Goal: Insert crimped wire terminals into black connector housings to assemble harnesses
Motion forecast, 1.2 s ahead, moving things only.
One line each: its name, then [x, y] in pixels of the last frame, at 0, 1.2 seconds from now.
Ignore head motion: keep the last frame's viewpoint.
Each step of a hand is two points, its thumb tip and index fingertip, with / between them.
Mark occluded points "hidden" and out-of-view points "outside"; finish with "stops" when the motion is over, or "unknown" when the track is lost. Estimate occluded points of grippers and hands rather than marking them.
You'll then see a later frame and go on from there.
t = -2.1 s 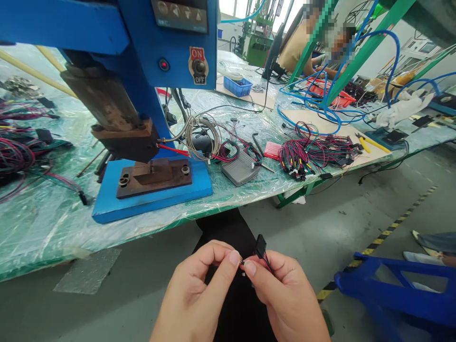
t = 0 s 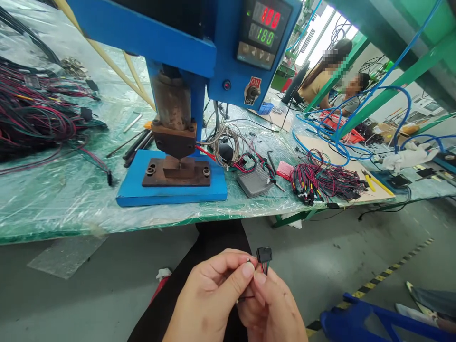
red and black wire harness with black connector: [264, 257] [276, 249]
left hand: [255, 262]/[258, 267] [248, 269]/[249, 261]
right hand: [253, 268]/[250, 276] [266, 255]/[256, 264]

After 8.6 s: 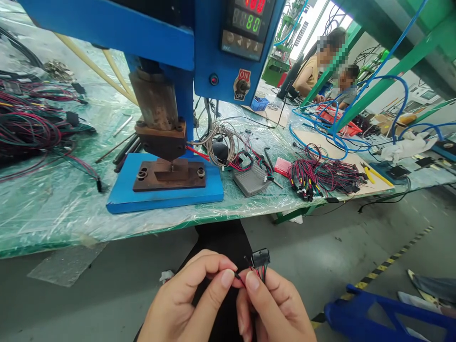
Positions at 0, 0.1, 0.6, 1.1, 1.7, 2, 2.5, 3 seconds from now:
red and black wire harness with black connector: [261, 260] [263, 260] [267, 256] [264, 264] [289, 194] [281, 188] stops
left hand: [235, 269]/[238, 286] [236, 268]/[239, 292] [246, 267]/[252, 286] unknown
right hand: [249, 270]/[227, 287] [250, 270]/[230, 284] [254, 276]/[247, 279] [249, 279]/[239, 291] [283, 200]/[288, 211] [283, 199]/[297, 196] [290, 199]/[296, 199] [288, 200]/[294, 197]

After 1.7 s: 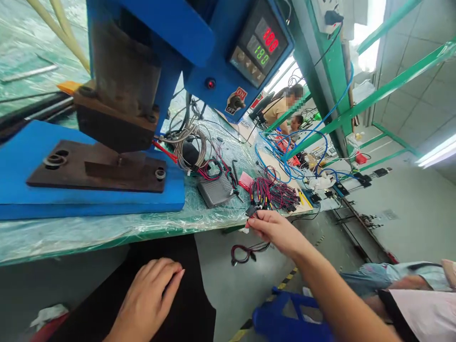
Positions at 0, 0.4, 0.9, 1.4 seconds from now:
red and black wire harness with black connector: [252, 213] [244, 206] stops
right hand: [246, 218]/[248, 230] [243, 216]/[257, 215] [249, 217]/[255, 217] [247, 218]/[253, 216]

